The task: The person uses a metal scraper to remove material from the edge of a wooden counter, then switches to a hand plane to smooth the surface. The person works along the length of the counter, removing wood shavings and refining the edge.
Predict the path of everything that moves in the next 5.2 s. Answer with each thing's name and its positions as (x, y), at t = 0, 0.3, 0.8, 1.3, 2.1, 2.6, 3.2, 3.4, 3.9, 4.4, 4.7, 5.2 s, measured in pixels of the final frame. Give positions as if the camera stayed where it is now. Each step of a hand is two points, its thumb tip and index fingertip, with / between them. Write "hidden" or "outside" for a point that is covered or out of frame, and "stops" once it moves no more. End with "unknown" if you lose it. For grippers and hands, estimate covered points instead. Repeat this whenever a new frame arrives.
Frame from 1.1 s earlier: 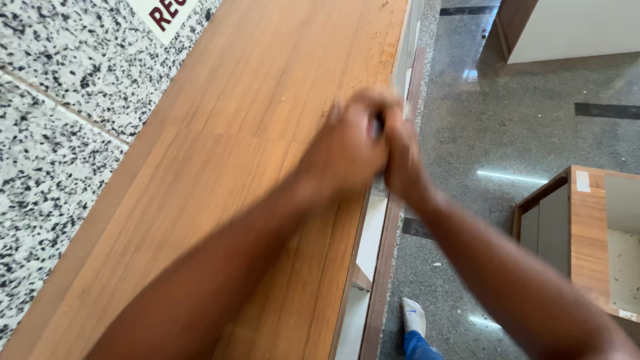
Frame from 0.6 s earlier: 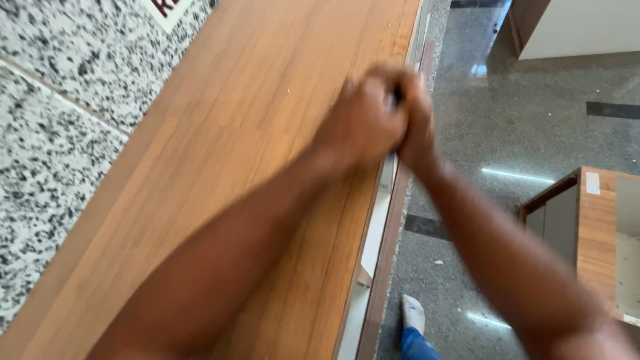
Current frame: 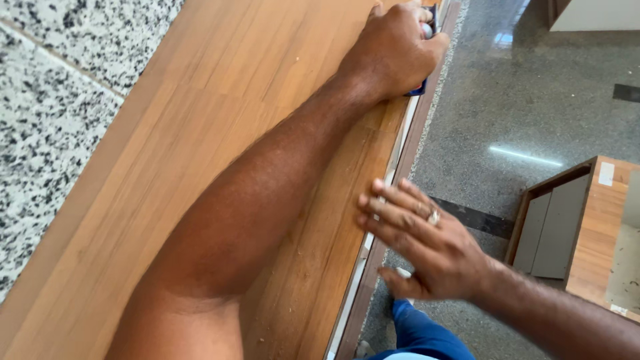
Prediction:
blue and red hand plane: (425, 45) (427, 45) outside (388, 170) (367, 206) (442, 38) (521, 76) (537, 82) (568, 37) (441, 50) (414, 48) (368, 35)
left hand: (435, 43)/(423, 23) (436, 45)/(424, 58) outside/(329, 330) (410, 175)/(403, 155) (380, 245)/(344, 147) (449, 64)/outside (527, 79)/outside (445, 108)/(431, 54) (476, 89)/(467, 14) (457, 60)/(447, 23) (425, 53)/(422, 29) (379, 18)/outside
right hand: (375, 269)/(363, 216) outside/(334, 332) outside/(295, 344) (408, 189)/(362, 130) (403, 219)/(402, 152) (455, 41)/(457, 0) (534, 39)/(522, 15) (518, 86)/(531, 38) outside (484, 16)/outside (448, 20)/outside (388, 103)/(426, 53)

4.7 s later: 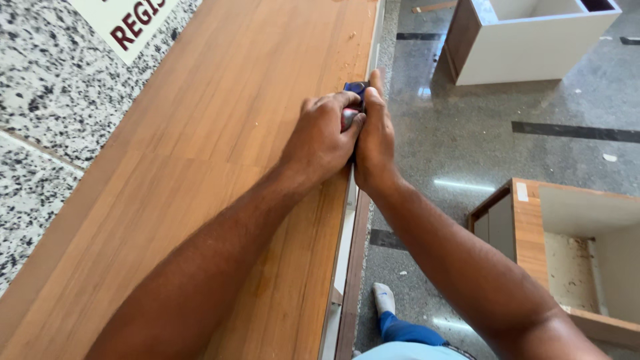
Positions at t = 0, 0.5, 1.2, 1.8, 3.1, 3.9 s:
blue and red hand plane: (352, 112) (316, 105) (349, 177) (370, 60) (366, 71) (354, 135)
left hand: (361, 116)/(355, 98) (323, 94)/(315, 78) (352, 180)/(346, 135) (379, 58)/(376, 54) (370, 61)/(375, 53) (360, 138)/(357, 105)
right hand: (373, 92)/(376, 70) (338, 154)/(362, 114) (361, 151)/(363, 135) (379, 39)/(363, 36) (379, 57)/(387, 41) (369, 112)/(370, 88)

